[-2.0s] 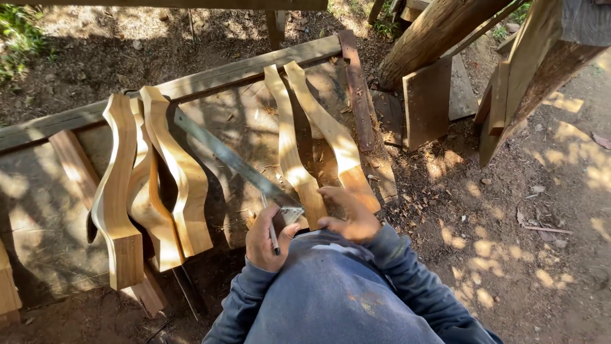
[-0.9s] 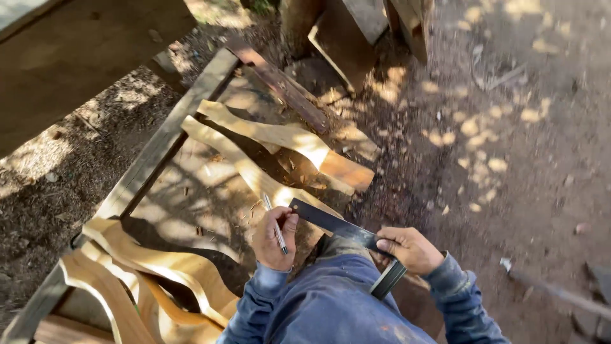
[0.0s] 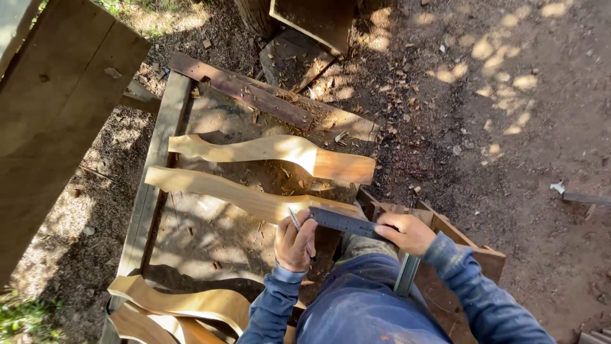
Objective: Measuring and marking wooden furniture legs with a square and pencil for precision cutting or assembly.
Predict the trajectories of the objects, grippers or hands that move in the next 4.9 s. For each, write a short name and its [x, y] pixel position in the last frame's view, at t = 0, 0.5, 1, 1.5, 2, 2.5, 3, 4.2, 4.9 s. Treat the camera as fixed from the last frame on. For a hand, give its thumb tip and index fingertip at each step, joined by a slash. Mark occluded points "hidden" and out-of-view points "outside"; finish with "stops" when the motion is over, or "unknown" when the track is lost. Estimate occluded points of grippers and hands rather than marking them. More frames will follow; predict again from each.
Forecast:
metal try square: [365, 228] [346, 226] [346, 225] [346, 225] [347, 224] [353, 228] [353, 230] [398, 248] [279, 235]
white pen with black end: [301, 232] [295, 240] [296, 239] [298, 239] [305, 235] [326, 224] [325, 226] [319, 310] [252, 303]
left hand: [312, 228]/[312, 221] [307, 228]/[307, 223] [308, 229]/[309, 224] [306, 230]/[310, 225] [316, 230]/[311, 213] [341, 225]/[340, 220] [337, 225]/[338, 220] [337, 297]/[330, 288] [273, 290]/[255, 283]
right hand: [377, 229]/[380, 232] [356, 225]/[353, 220] [356, 225]/[352, 220] [357, 225]/[353, 220] [360, 225]/[357, 220] [358, 226]/[354, 221] [356, 229]/[353, 224] [353, 290]/[346, 282] [306, 179]/[308, 181]

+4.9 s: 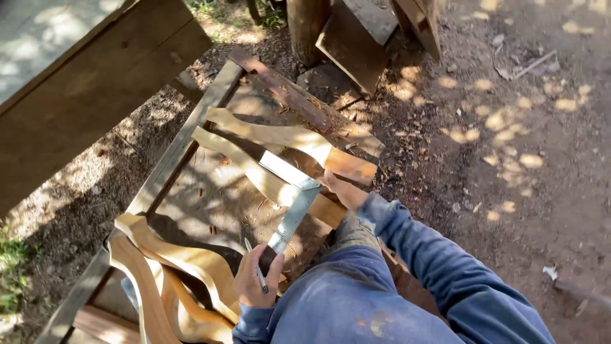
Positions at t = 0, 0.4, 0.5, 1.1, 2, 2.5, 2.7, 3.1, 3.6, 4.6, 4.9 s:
metal try square: [298, 210] [305, 230] [305, 232] [303, 246] [304, 250] stops
white pen with black end: [256, 265] [259, 274] [256, 275] [248, 286] [252, 290] [251, 289] [253, 289] [247, 286] [284, 279] [289, 279] [286, 289]
curved wooden furniture leg: [264, 180] [262, 188] [261, 188] [256, 198] stops
left hand: [278, 258]/[263, 247] [280, 267]/[267, 256] [279, 270]/[266, 258] [274, 286]/[259, 266] [277, 292]/[262, 270] [277, 292]/[262, 271] [278, 292]/[263, 271] [273, 286]/[259, 268] [295, 275]/[291, 266] stops
right hand: [328, 175]/[323, 181] [320, 183]/[296, 202] [319, 187]/[297, 202] [320, 205]/[298, 212] [319, 209]/[295, 217] [325, 209]/[305, 215] [324, 209]/[304, 216] [320, 212]/[301, 214] stops

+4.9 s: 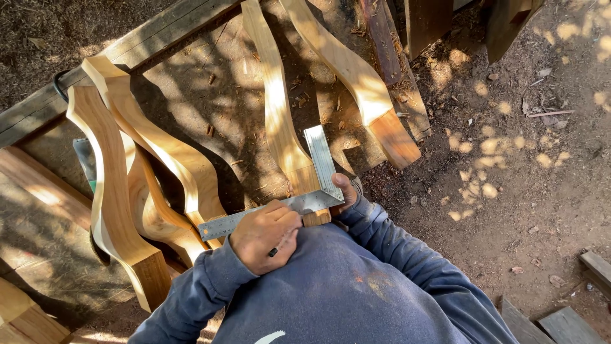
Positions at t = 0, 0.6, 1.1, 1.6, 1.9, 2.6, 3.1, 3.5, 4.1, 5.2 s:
metal try square: [296, 204] [301, 194] [302, 196] [304, 175] [299, 173] [291, 176] [291, 172] [289, 170] [291, 173] [287, 175]
white pen with black end: [281, 244] [266, 211] [285, 202] [303, 201] [312, 200] [335, 199] [333, 193] stops
curved wooden furniture leg: [280, 122] [284, 110] [291, 109] [290, 81] [293, 85] [297, 95] [291, 93] [290, 90] [286, 93] [288, 96]
left hand: [294, 234]/[297, 227] [297, 211]/[284, 199] [306, 204]/[290, 192] [300, 182]/[291, 181] [300, 172]/[287, 171] [345, 177]/[327, 192] [341, 174]/[327, 187] stops
right hand: [336, 175]/[301, 165] [333, 188]/[322, 167] [351, 173]/[322, 149] [349, 151]/[295, 155] [355, 139]/[315, 176] [355, 138]/[325, 178] [355, 136]/[328, 172] [355, 138]/[328, 169] [352, 141]/[328, 168] [350, 141]/[328, 170]

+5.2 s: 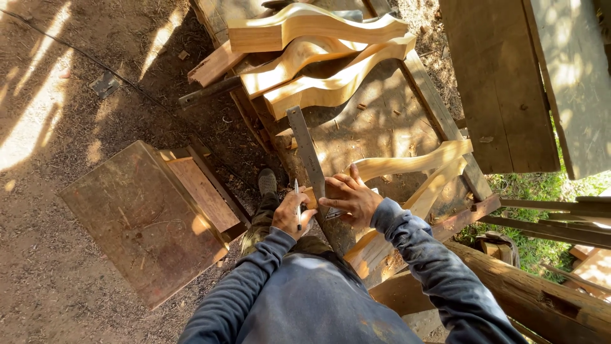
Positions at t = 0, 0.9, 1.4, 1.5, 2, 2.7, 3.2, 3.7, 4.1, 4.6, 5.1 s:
metal try square: [311, 166] [310, 166] [311, 164] [310, 164] [311, 163] [310, 163] [305, 165] [305, 166] [306, 170] [305, 171] [336, 172]
white pen with black end: [298, 204] [296, 205] [296, 204] [296, 203] [306, 211] [292, 213] [294, 214] [294, 210] [300, 223] [309, 239] [266, 204]
left hand: [314, 211]/[305, 200] [313, 212]/[304, 200] [314, 210]/[304, 199] [314, 210]/[304, 198] [312, 208]/[308, 201] [306, 207]/[302, 199] [308, 207]/[303, 199] [311, 210]/[303, 200] [305, 215]/[307, 212] [315, 227]/[316, 229] [283, 201]/[280, 194]
right hand: [342, 219]/[319, 202] [341, 217]/[318, 202] [341, 216]/[317, 201] [342, 216]/[317, 201] [342, 216]/[317, 200] [338, 216]/[315, 200] [337, 217]/[313, 202] [338, 218]/[312, 203] [340, 220]/[315, 206] [336, 221]/[314, 207] [362, 201]/[354, 188]

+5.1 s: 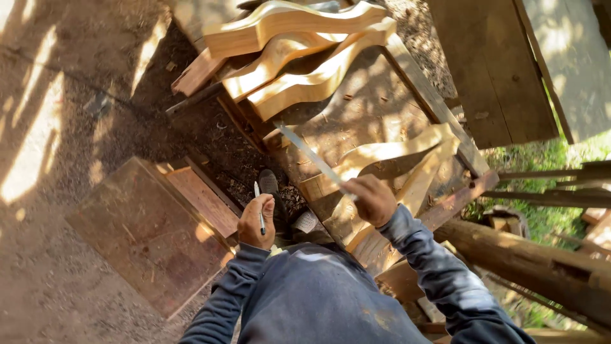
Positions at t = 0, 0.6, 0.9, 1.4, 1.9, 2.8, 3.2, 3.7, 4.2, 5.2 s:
metal try square: [325, 169] [384, 166] [363, 165] [320, 200] [289, 200] [288, 177] [286, 175] [288, 177] stops
white pen with black end: [260, 208] [279, 215] [284, 226] [257, 201] [260, 192] [254, 179] [258, 181] [259, 180] [260, 184] [269, 183]
curved wooden furniture leg: [372, 154] [366, 168] [347, 161] [346, 163] [360, 171] [339, 145] stops
left hand: [275, 204]/[273, 197] [304, 216]/[288, 207] [301, 221]/[292, 220] [274, 191]/[268, 193] [275, 185]/[267, 187] [273, 177]/[265, 176] [277, 177]/[268, 176] [277, 176]/[269, 176] [278, 177]/[269, 177] [273, 177]/[270, 168]
right hand: [354, 194]/[343, 183] [418, 203]/[405, 190] [404, 191]/[389, 187] [348, 162]/[343, 160] [295, 163]/[300, 154] [301, 182]/[285, 158] stops

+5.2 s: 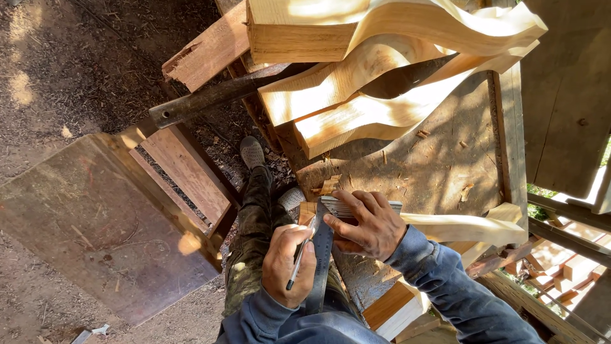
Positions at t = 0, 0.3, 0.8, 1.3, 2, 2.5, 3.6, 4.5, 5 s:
metal try square: [322, 244] [323, 244] [321, 244] [321, 243] [320, 244] [320, 242] [384, 255] [478, 293] [448, 38]
white pen with black end: [301, 254] [293, 282] [287, 252] [299, 255] [300, 256] [301, 253] [254, 239] [388, 252] [366, 65]
curved wooden furniture leg: [418, 226] [419, 226] [419, 227] [418, 226] [417, 225] [417, 223] [392, 198] stops
left hand: [309, 245]/[307, 231] [304, 263]/[304, 258] [295, 246]/[296, 230] [308, 248]/[307, 232] [309, 249]/[307, 233] [310, 247]/[308, 231] [269, 225]/[272, 217] [408, 283]/[409, 267] [389, 85]/[385, 84]
right hand: [336, 245]/[324, 217] [336, 243]/[325, 215] [338, 244]/[323, 215] [336, 245]/[323, 216] [334, 245]/[320, 215] [334, 244]/[321, 213] [420, 230]/[423, 209] [498, 311]/[545, 318] [338, 222]/[347, 222]

